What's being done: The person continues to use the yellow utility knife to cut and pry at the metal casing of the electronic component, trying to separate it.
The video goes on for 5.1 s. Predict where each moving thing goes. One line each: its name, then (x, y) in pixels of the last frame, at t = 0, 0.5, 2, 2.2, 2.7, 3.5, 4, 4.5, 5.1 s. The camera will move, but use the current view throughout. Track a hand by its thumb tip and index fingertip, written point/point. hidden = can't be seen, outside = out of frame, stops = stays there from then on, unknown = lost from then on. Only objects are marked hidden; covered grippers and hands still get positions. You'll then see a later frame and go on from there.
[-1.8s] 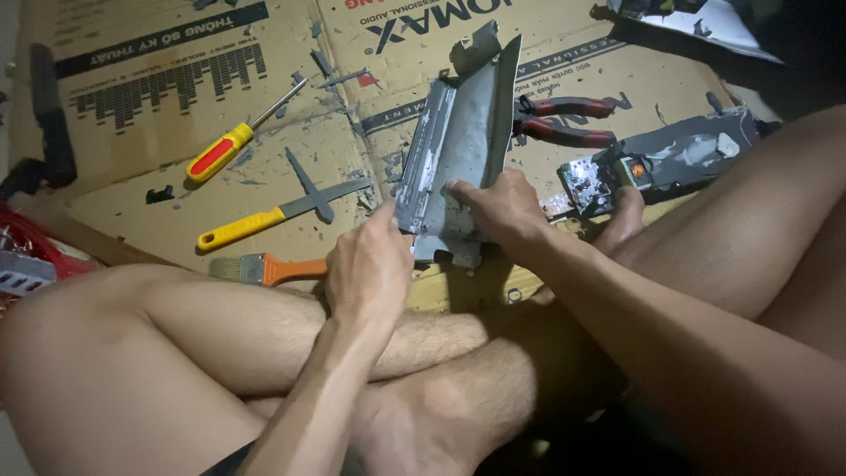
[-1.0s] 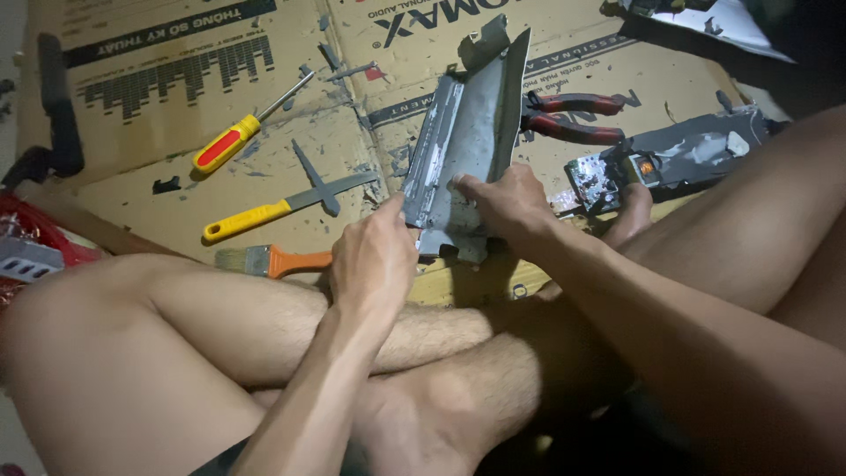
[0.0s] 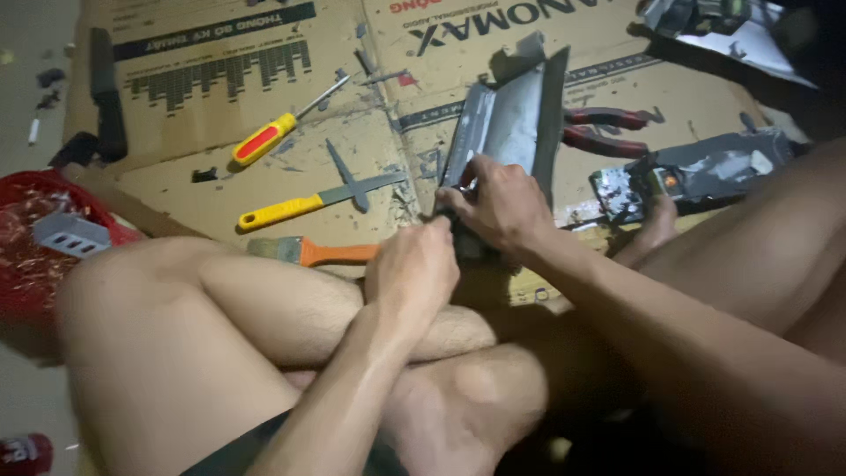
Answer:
thin metal prying tool: (438, 209) (434, 207) hidden (437, 190) (438, 192) (442, 185) stops
left hand: (438, 240)/(445, 238) (435, 239)/(443, 242) (432, 211)/(446, 196) (433, 232)/(443, 217) (435, 226)/(438, 212) (433, 218)/(436, 204) (439, 222)/(442, 208) (434, 213)/(435, 199) (440, 220)/(443, 205)
right hand: (448, 197)/(469, 190) (451, 186)/(458, 180) (484, 190)/(505, 167) (481, 197)/(501, 178) (480, 197)/(505, 172) stops

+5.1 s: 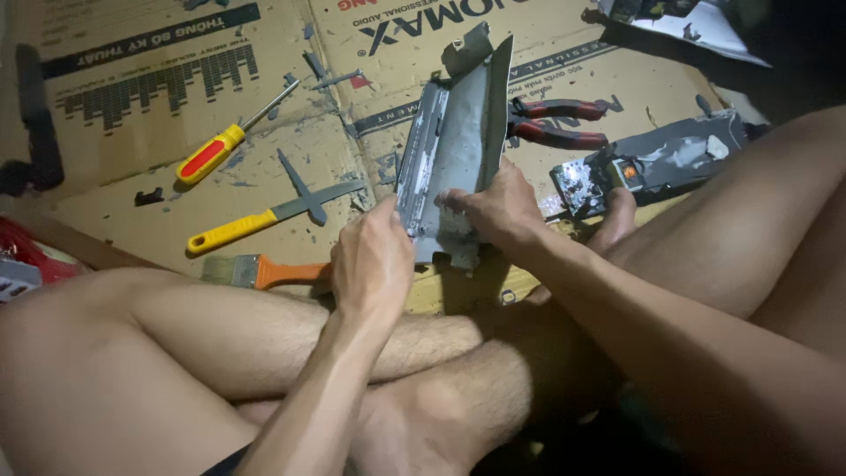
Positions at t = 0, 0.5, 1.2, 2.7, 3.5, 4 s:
thin metal prying tool: (397, 189) (393, 191) (397, 181) (396, 222) stops
left hand: (397, 228)/(401, 211) (388, 222)/(389, 205) (390, 216)/(396, 198) (395, 286)/(401, 280) (395, 240)/(394, 222) (393, 278)/(410, 265)
right hand: (442, 196)/(469, 171) (444, 200)/(468, 173) (445, 198)/(468, 176) (456, 186)/(483, 174) (439, 191)/(460, 188) (454, 181)/(473, 178)

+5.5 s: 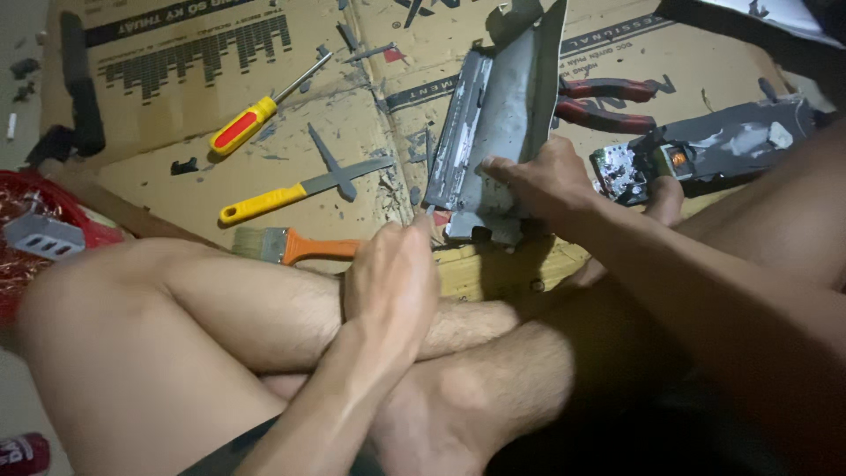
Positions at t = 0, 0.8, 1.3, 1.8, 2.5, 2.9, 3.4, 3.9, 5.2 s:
thin metal prying tool: (428, 212) (422, 204) (417, 212) (426, 204) (411, 201) (416, 198) (419, 188) (423, 178) (418, 200)
left hand: (406, 255)/(426, 228) (417, 252)/(428, 231) (414, 253)/(421, 225) (418, 223)/(422, 216) (404, 224)/(415, 215) (408, 242)/(426, 227) (425, 208)/(431, 207) (425, 235)/(428, 221) (403, 238)/(414, 237)
right hand: (480, 167)/(506, 154) (485, 165)/(509, 161) (490, 167)/(509, 160) (496, 166)/(515, 165) (490, 162)/(507, 166) (487, 163)/(504, 163) (480, 169)/(505, 171) (475, 174)/(497, 178) (486, 175)/(509, 174)

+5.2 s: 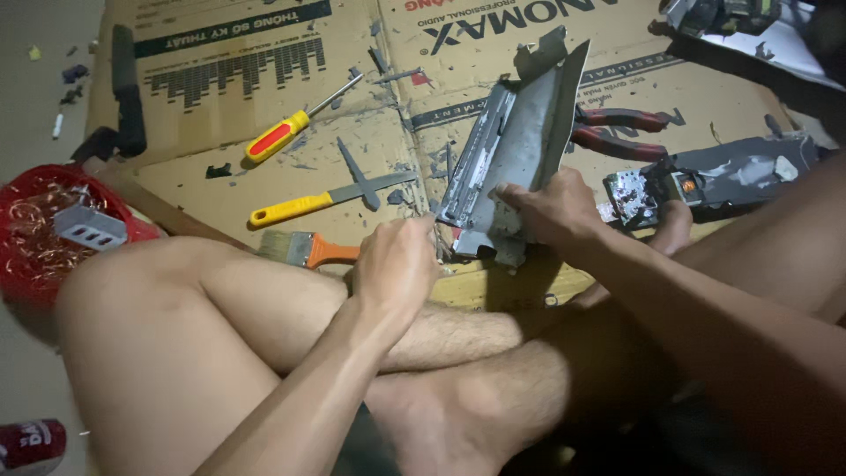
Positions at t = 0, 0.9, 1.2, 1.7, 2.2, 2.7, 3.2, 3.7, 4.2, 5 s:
grey bent metal casing: (514, 145) (515, 145) (518, 145) (518, 146) (518, 148) (518, 154) (541, 159) (550, 156) (553, 157) (528, 150)
thin metal prying tool: (438, 214) (438, 209) (439, 212) (441, 211) (439, 224) (434, 216) hidden hidden hidden (426, 196)
left hand: (422, 249)/(432, 249) (426, 228)/(433, 214) (433, 226)/(444, 214) (422, 244)/(435, 235) (422, 254)/(436, 249) (422, 244)/(428, 244) (449, 228)/(454, 234) (463, 226)/(461, 223) (456, 207)/(454, 204) (445, 235)/(446, 227)
right hand: (503, 194)/(525, 194) (506, 194)/(527, 198) (505, 195)/(525, 193) (504, 195)/(525, 193) (502, 192)/(520, 192) (509, 190)/(530, 187) (475, 221)/(505, 221) (499, 218)/(520, 215) (496, 215)/(514, 217) (497, 211)/(512, 203)

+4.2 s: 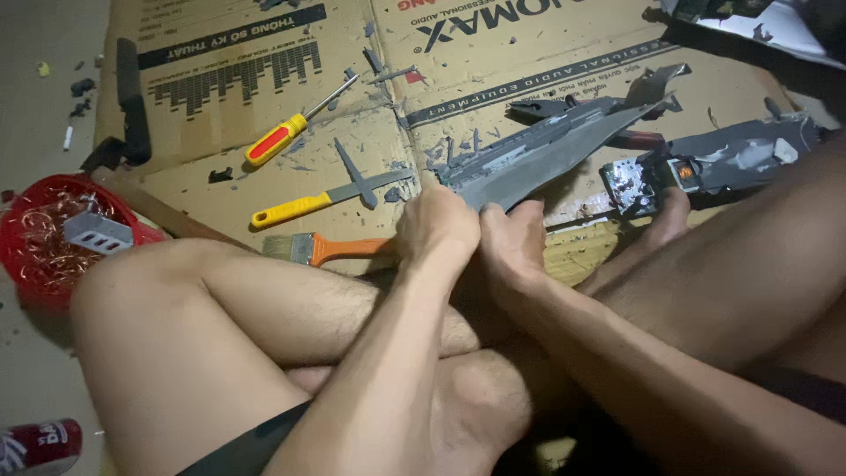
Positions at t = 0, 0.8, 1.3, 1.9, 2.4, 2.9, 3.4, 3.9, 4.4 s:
grey bent metal casing: (545, 151) (521, 145) (515, 137) (504, 125) (496, 140) (494, 141) (493, 138) (494, 141) (471, 147)
thin metal prying tool: hidden (419, 194) (428, 207) (423, 210) (418, 213) (432, 219) (433, 204) (440, 189) (437, 222)
left hand: (449, 203)/(448, 201) (439, 232)/(440, 224) (436, 232)/(442, 219) (391, 243)/(398, 228) (406, 242)/(418, 226) (414, 237)/(426, 242) (412, 237)/(432, 222) (413, 245)/(436, 205) (417, 239)/(423, 248)
right hand: (490, 210)/(509, 212) (492, 207)/(508, 198) (501, 192)/(516, 187) (486, 182)/(517, 169) (486, 197)/(515, 203) (491, 192)/(516, 194) (488, 191)/(513, 193) (494, 192)/(511, 204) (481, 197)/(512, 197)

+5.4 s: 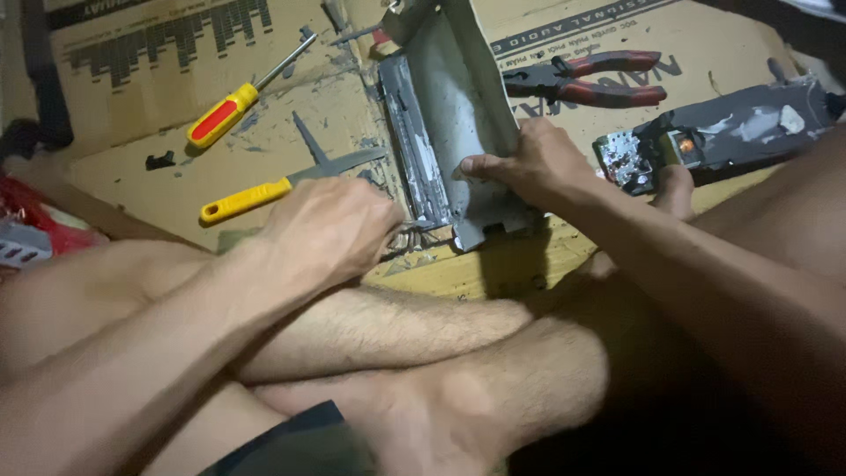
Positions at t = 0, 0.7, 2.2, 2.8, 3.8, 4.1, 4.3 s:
grey bent metal casing: (452, 119) (450, 116) (446, 115) (436, 117) (433, 114) (447, 108) (530, 100)
thin metal prying tool: (411, 226) (418, 223) (416, 227) (415, 225) (416, 230) (396, 209) (400, 179)
left hand: (376, 220)/(366, 246) (391, 230)/(392, 241) (386, 227)/(393, 232) (396, 221)/(398, 223) (376, 242)/(388, 258) (373, 230)/(386, 229) (385, 217)/(396, 199)
right hand: (471, 174)/(503, 173) (467, 164)/(501, 161) (455, 164)/(486, 168) (446, 161)/(492, 162) (451, 163)/(498, 161) (448, 151)/(483, 163) (468, 168)/(497, 165)

